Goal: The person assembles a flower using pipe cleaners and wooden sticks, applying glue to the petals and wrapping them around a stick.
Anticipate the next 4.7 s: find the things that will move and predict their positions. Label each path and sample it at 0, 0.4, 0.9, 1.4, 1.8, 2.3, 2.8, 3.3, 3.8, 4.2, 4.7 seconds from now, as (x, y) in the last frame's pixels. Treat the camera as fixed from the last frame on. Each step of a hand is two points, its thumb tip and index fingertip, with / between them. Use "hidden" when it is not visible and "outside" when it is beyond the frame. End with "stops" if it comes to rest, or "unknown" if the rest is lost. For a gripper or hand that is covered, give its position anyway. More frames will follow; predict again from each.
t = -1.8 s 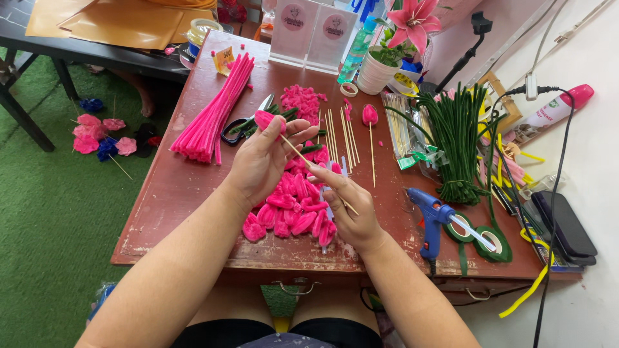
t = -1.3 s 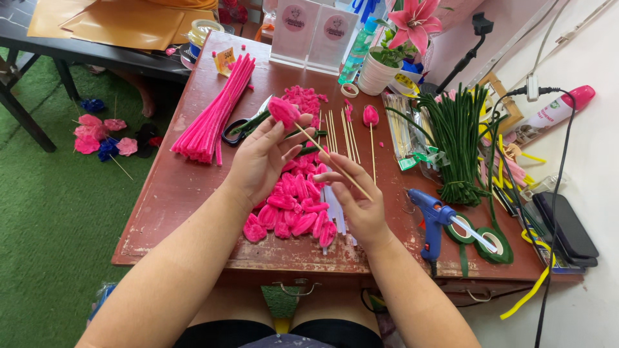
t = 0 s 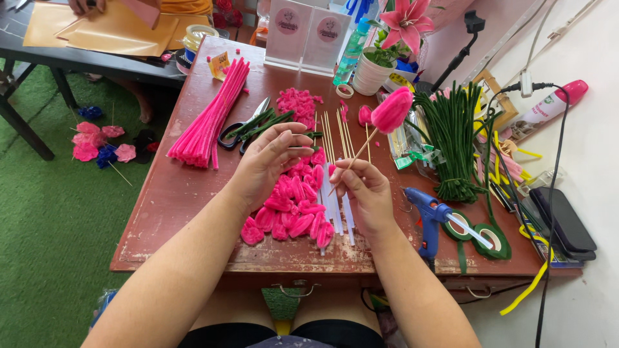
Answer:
pink pipe-cleaner tulip on a wooden stick: (391, 111) (383, 105) (379, 95) (360, 127) (358, 134) stops
left hand: (290, 133)/(301, 125) (289, 132)/(301, 125) (275, 126)/(298, 124) (268, 123)/(297, 122) (267, 124)/(296, 121) (265, 122)/(295, 121) (264, 122)/(292, 120) (281, 132)/(286, 131) (310, 161)/(311, 153) (320, 171)/(325, 162) (326, 176)/(326, 165)
right hand: (344, 171)/(339, 161) (345, 171)/(336, 160) (355, 160)/(352, 148) (354, 169)/(358, 164) (356, 172)/(362, 166) (363, 168)/(367, 162) (360, 171)/(364, 166) (314, 189)/(315, 183) (321, 180)/(324, 169) (317, 184)/(327, 167) (327, 176)/(327, 169)

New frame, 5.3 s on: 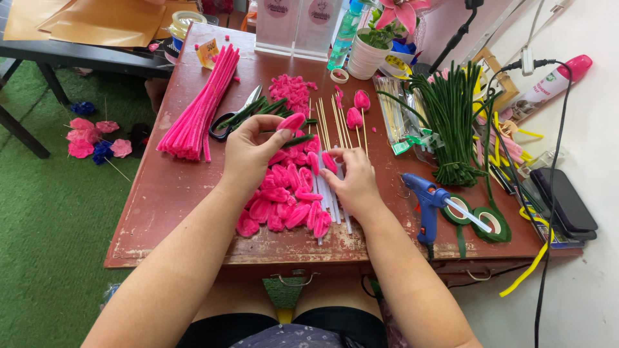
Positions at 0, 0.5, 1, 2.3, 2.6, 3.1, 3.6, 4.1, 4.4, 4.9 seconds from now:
pink pipe-cleaner petal: (291, 125) (310, 142) (315, 149) (321, 152) (319, 151) (319, 147) (314, 143) (314, 145) (317, 142) (324, 148)
pink pipe-cleaner petal: (329, 163) (331, 154) (334, 157) (330, 151) (327, 152) (332, 153) (328, 152) (331, 150) (335, 150) (335, 147)
left hand: (290, 130)/(284, 120) (310, 150)/(304, 136) (317, 161)/(310, 149) (320, 164)/(319, 145) (317, 163)/(316, 145) (319, 158)/(318, 140) (312, 153)/(312, 137) (311, 153)/(313, 140) (314, 152)/(310, 139) (319, 157)/(316, 150)
right hand: (321, 171)/(330, 154) (331, 156)/(335, 144) (326, 161)/(330, 143) (326, 160)/(330, 147) (326, 161)/(327, 150) (324, 159)/(328, 150) (319, 160)/(324, 147) (325, 159)/(329, 146) stops

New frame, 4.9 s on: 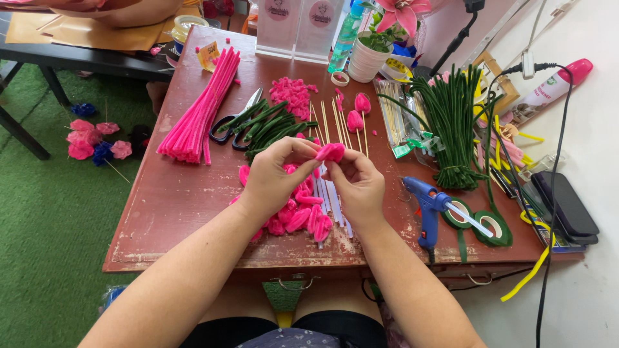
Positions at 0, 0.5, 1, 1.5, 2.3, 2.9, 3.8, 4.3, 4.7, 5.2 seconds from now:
pink pipe-cleaner petal: (324, 153) (322, 153) (323, 154) (322, 157) (324, 156) (324, 157) (323, 155) (321, 156) (309, 144) (299, 141)
pink pipe-cleaner petal: (335, 152) (330, 153) (331, 154) (330, 157) (334, 165) (333, 157) (332, 154) (330, 156) (328, 164) (314, 186)
left hand: (319, 162)/(316, 155) (314, 160)/(314, 154) (320, 160)/(321, 148) (321, 163)/(322, 151) (316, 159)/(323, 161) (320, 163)/(322, 153) (316, 164)/(319, 152) (319, 169)/(319, 141) (308, 155)/(311, 135) (298, 149)/(299, 140)
right hand: (325, 161)/(331, 153) (326, 163)/(326, 154) (328, 162)/(326, 156) (326, 163)/(324, 159) (331, 164)/(333, 149) (327, 162)/(327, 156) (331, 160)/(328, 163) (329, 160)/(327, 162) (326, 169)/(334, 164) (435, 236)/(444, 255)

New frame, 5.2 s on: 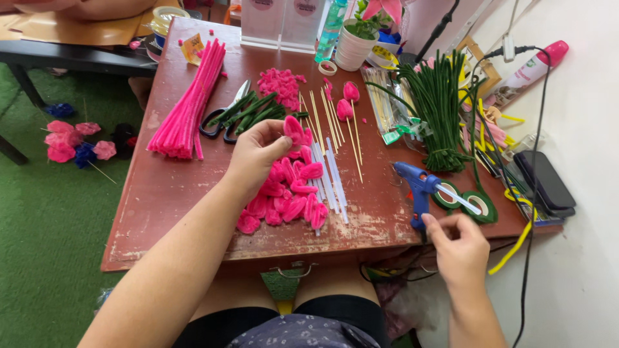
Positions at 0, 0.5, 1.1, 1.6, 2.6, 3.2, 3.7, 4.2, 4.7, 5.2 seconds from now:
pink pipe-cleaner petal: (293, 130) (305, 140) (314, 151) stops
blue hot glue gun: (420, 186) (408, 178) (361, 193) (363, 196) (363, 200) stops
left hand: (293, 138)/(294, 129) (305, 149)/(303, 133) (310, 161)/(311, 147) (310, 161)/(310, 147) (312, 161)/(314, 147) stops
right hand: (427, 216)/(436, 233) (384, 190)/(400, 178) (341, 197)/(343, 206) (342, 199)/(345, 212) (340, 202)/(345, 217) (340, 206)/(343, 216) (344, 200)/(345, 212) (341, 205)/(346, 218) (340, 208)/(341, 218) (344, 206)/(346, 219)

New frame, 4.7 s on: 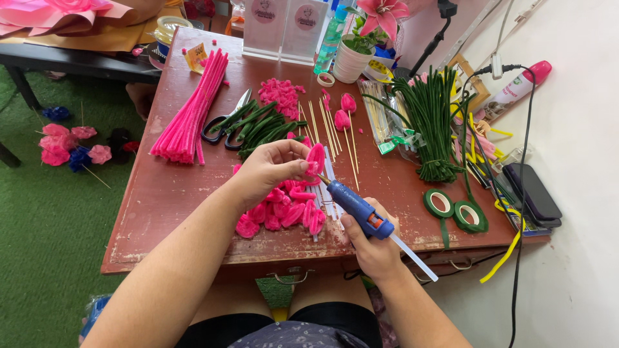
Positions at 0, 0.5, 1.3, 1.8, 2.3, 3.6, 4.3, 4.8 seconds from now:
right hand: (338, 213)/(339, 223) (342, 212)/(344, 224) (345, 207)/(349, 223) (347, 208)/(351, 223) (350, 203)/(353, 218) (341, 208)/(344, 220) (339, 212)/(341, 219) (354, 215)/(343, 228)

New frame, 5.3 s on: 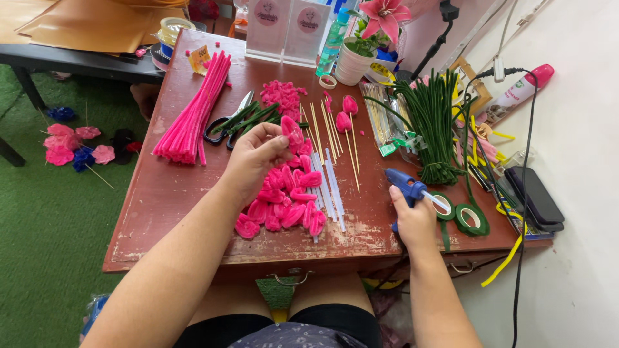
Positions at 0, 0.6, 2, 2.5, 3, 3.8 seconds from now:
pink pipe-cleaner petal: (291, 133) (279, 122) (295, 135) (290, 132) (299, 140) (305, 144)
pink pipe-cleaner petal: (310, 180) (310, 180) (312, 145) (326, 138) (322, 141) (318, 143)
left hand: (288, 140)/(285, 135) (274, 129)/(267, 126) (293, 141)/(290, 136) (290, 137)/(284, 136) (298, 145)/(288, 145) (302, 152)/(295, 153)
right hand: (389, 190)/(398, 194) (374, 222)/(380, 229) (314, 154)/(315, 145) (321, 148)/(327, 144) (316, 150)/(328, 149) (315, 149)/(325, 142)

